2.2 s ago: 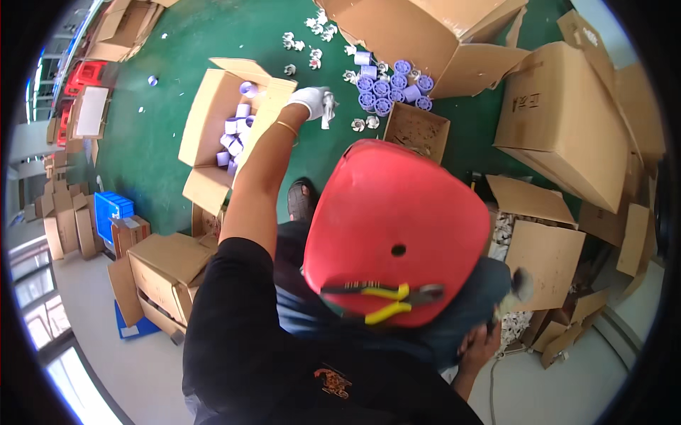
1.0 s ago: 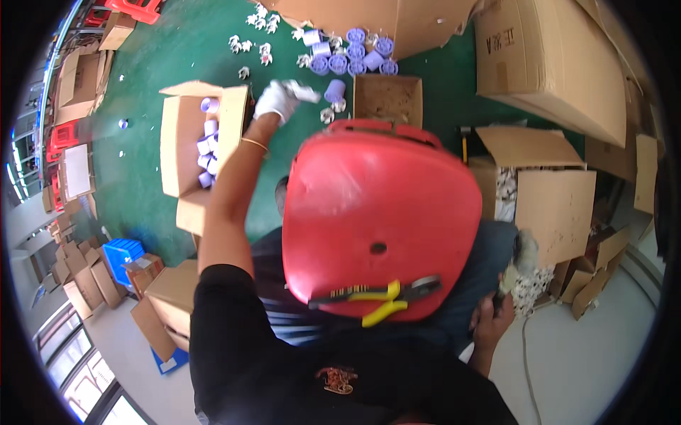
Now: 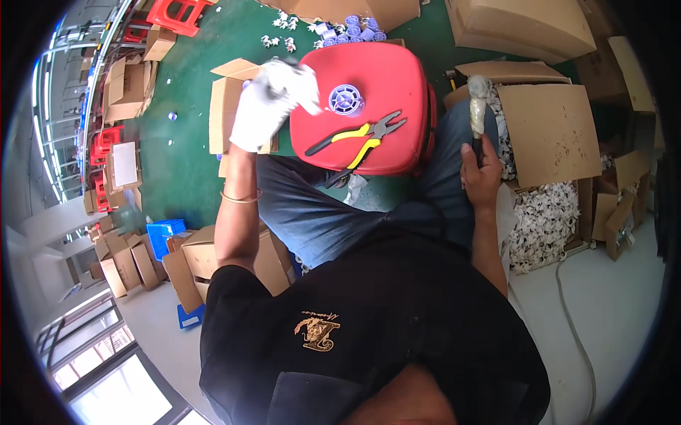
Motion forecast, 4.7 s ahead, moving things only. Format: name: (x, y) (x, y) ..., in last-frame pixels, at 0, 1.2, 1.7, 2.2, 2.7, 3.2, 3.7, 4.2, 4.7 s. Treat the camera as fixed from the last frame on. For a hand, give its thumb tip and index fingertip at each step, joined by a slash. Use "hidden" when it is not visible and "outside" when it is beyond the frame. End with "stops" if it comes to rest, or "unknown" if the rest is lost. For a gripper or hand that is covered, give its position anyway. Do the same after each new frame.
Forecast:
hammer with wrapped head: (478, 114) (476, 107) (433, 101) (387, 85) (473, 98) (492, 107) (500, 113) (502, 134) (516, 151)
cloth-wrapped metal punch: (293, 83) (336, 72) (347, 88) (358, 93) (232, 99) (212, 129) (179, 111) (292, 59) (343, 61)
purple plastic cup housing: (345, 101) (345, 101) (350, 108) (302, 96) (259, 88) (230, 115) hidden hidden hidden
left hand: (305, 97)/(304, 82) (334, 82)/(329, 73) (351, 94)/(355, 87) (356, 99)/(363, 90) (234, 92)/(234, 91) (205, 123)/(206, 120) (176, 117)/(173, 113) (295, 60)/(296, 56) (340, 57)/(335, 51)
right hand: (466, 148)/(471, 129) (465, 141)/(468, 125) (450, 134)/(447, 112) (425, 111)/(418, 85) (478, 133)/(474, 122) (493, 136)/(487, 127) (499, 140)/(491, 133) (502, 162)/(496, 158) (509, 164)/(507, 162)

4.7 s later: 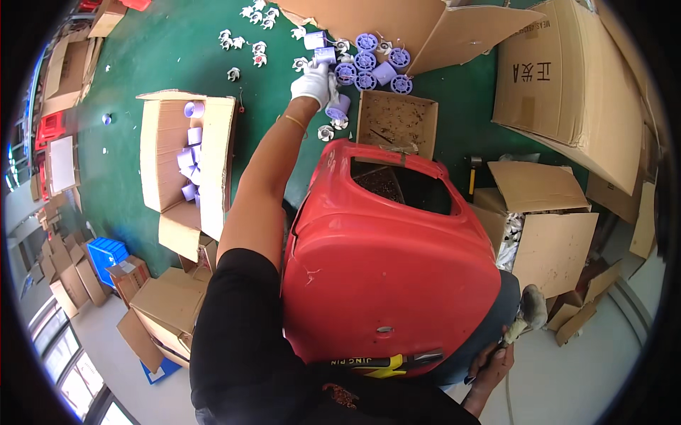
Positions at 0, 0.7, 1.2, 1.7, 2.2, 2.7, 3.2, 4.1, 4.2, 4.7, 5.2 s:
hammer with wrapped head: (518, 326) (510, 297) (514, 302) (516, 298) (519, 298) (518, 297) (516, 305) (472, 408) (435, 349) (531, 330) (511, 294)
cloth-wrapped metal punch: (331, 88) (277, 300) (347, 318) (331, 333) (369, 329) (367, 308) (363, 307) (403, 290) (398, 295) (223, 277) (132, 262)
purple plastic cup housing: (320, 70) (339, 339) (382, 344) (385, 343) (385, 343) (385, 343) (383, 329) (389, 311) (388, 314) (285, 306) (163, 263)
left hand: (327, 83)/(321, 71) (269, 289)/(296, 262) (345, 323)/(362, 291) (316, 339)/(319, 331) (372, 329)/(382, 328) (360, 313)/(370, 306) (359, 312)/(372, 301) (383, 296)/(395, 289) (390, 299)/(404, 287) (217, 280)/(197, 269) (144, 259)/(129, 244)
right hand: (507, 348)/(504, 325) (496, 325)/(496, 301) (495, 324)/(492, 308) (497, 320)/(499, 298) (499, 319)/(501, 297) (498, 319)/(498, 298) (496, 326)/(491, 311) (465, 415)/(480, 398) (454, 373)/(464, 348) (504, 355)/(510, 332) (493, 320)/(493, 300)

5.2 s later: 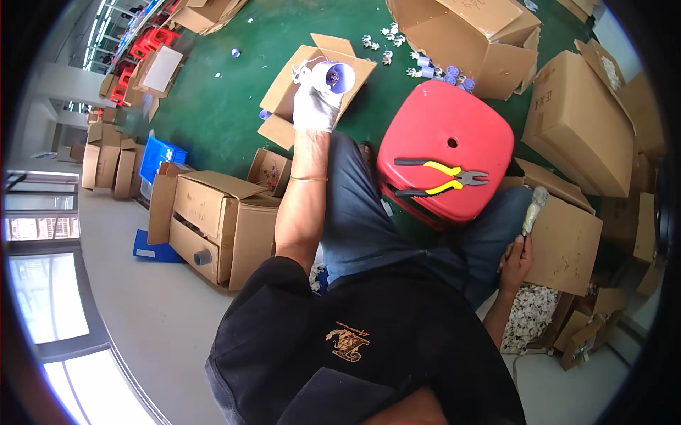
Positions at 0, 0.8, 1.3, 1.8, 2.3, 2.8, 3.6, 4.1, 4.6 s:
hammer with wrapped head: (532, 215) (535, 222) (527, 245) (537, 263) (535, 263) (531, 226) (533, 218) stops
cloth-wrapped metal punch: (304, 72) (264, 72) (395, 75) (425, 117) (406, 100) (415, 78) (394, 61) (439, 107) (442, 117)
purple plastic cup housing: (335, 78) (301, 74) hidden hidden hidden hidden hidden hidden hidden
purple plastic cup housing: hidden hidden (429, 93) (427, 101) (432, 98) (441, 92) (451, 145) stops
left hand: (316, 74)/(316, 62) (262, 62)/(265, 62) (393, 76)/(395, 76) (425, 112)/(429, 110) (408, 94)/(408, 96) (411, 81)/(423, 75) (402, 72)/(410, 71) (447, 114)/(448, 110) (448, 125)/(449, 117)
right hand: (520, 238)/(518, 229) (524, 244)/(519, 239) (518, 261)/(514, 255) (527, 271)/(522, 265) (525, 269)/(520, 262) (520, 245)/(519, 230) (520, 237)/(520, 221) stops

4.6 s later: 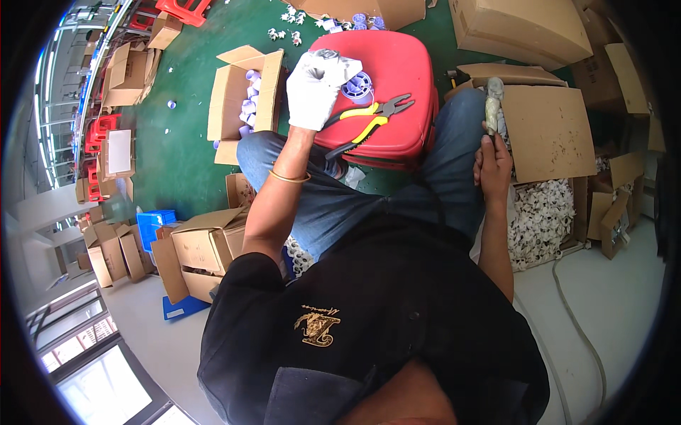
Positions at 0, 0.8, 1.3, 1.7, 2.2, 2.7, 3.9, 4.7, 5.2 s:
hammer with wrapped head: (493, 113) (469, 91) outside (437, 15) (496, 112) (499, 124) (509, 144) (521, 145) (515, 153)
cloth-wrapped metal punch: (336, 67) (362, 64) (371, 65) (366, 68) (230, 80) (172, 99) (326, 77) (327, 76) (241, 79)
purple plastic cup housing: (358, 88) (370, 83) (381, 84) (381, 86) (273, 63) (297, 96) hidden (314, 71) hidden
left hand: (346, 70)/(343, 63) (365, 68)/(367, 59) (367, 71)/(372, 65) (366, 73)/(371, 64) (228, 73)/(229, 70) (173, 93)/(172, 91) (322, 81)/(318, 75) (323, 75)/(318, 78) (241, 79)/(241, 77)
right hand: (487, 139)/(482, 123) (477, 123)/(471, 107) (476, 66)/(463, 29) (462, 66)/(455, 42) (496, 139)/(487, 136) (499, 148)/(491, 144) (504, 158)/(501, 154) (510, 154)/(510, 152) (509, 167)/(505, 163)

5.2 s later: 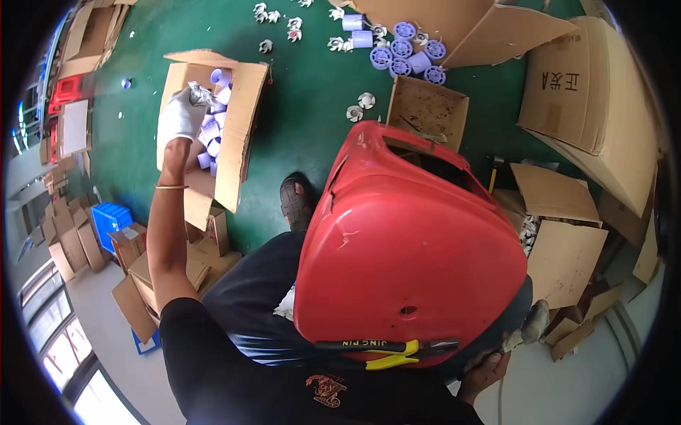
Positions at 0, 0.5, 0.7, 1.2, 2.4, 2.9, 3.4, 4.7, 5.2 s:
hammer with wrapped head: (517, 337) (515, 347) (516, 348) (514, 344) (519, 313) (522, 313) hidden (561, 355) (532, 300)
cloth-wrapped metal punch: (200, 96) (382, 76) (383, 79) (354, 65) (285, 275) (379, 276) (412, 274) (434, 269) (117, 245)
purple plastic cup housing: (381, 57) (379, 51) (383, 60) hidden (412, 312) (412, 312) (412, 312) (417, 298) (159, 251)
left hand: (200, 96)/(200, 91) (380, 67)/(388, 51) (377, 77)/(379, 64) (353, 65)/(349, 59) (305, 289)/(306, 253) (364, 285)/(364, 263) (401, 285)/(402, 263) (418, 274)/(432, 266) (122, 240)/(119, 231)
right hand: (503, 356)/(504, 335) (498, 361)/(502, 340) (499, 364)/(502, 342) (498, 359)/(502, 337) (499, 336)/(503, 315) (501, 336)/(504, 314) unknown

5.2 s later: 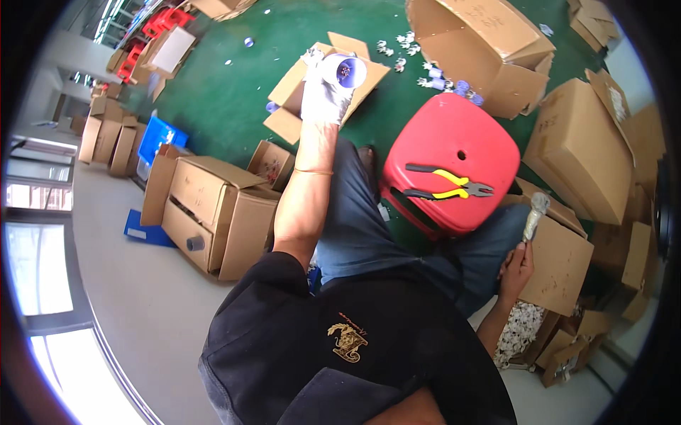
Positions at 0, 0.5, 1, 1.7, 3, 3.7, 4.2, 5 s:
hammer with wrapped head: (533, 222) (534, 227) (528, 237) (532, 263) (529, 229) (531, 220) stops
cloth-wrapped metal punch: (315, 58) (271, 55) (332, 46) (428, 102) (449, 142) (464, 91) (478, 112) (483, 124)
purple plastic cup housing: (347, 72) (308, 73) hidden hidden hidden hidden hidden hidden
purple plastic cup housing: (435, 84) (435, 84) (435, 84) (435, 96) (470, 152) (479, 153) stops
left hand: (326, 57)/(329, 53) (271, 51)/(273, 48) (337, 45)/(339, 51) (432, 100)/(427, 95) (448, 147)/(460, 135) (466, 101)/(468, 91) (483, 127)/(483, 127) (484, 132)/(486, 138)
right hand: (523, 246)/(520, 237) (525, 248)/(517, 245) (519, 257)/(511, 262) (527, 266)/(518, 263) (517, 247)/(514, 237) (519, 241)/(517, 229) (521, 242)/(515, 236) (521, 241)/(514, 236)

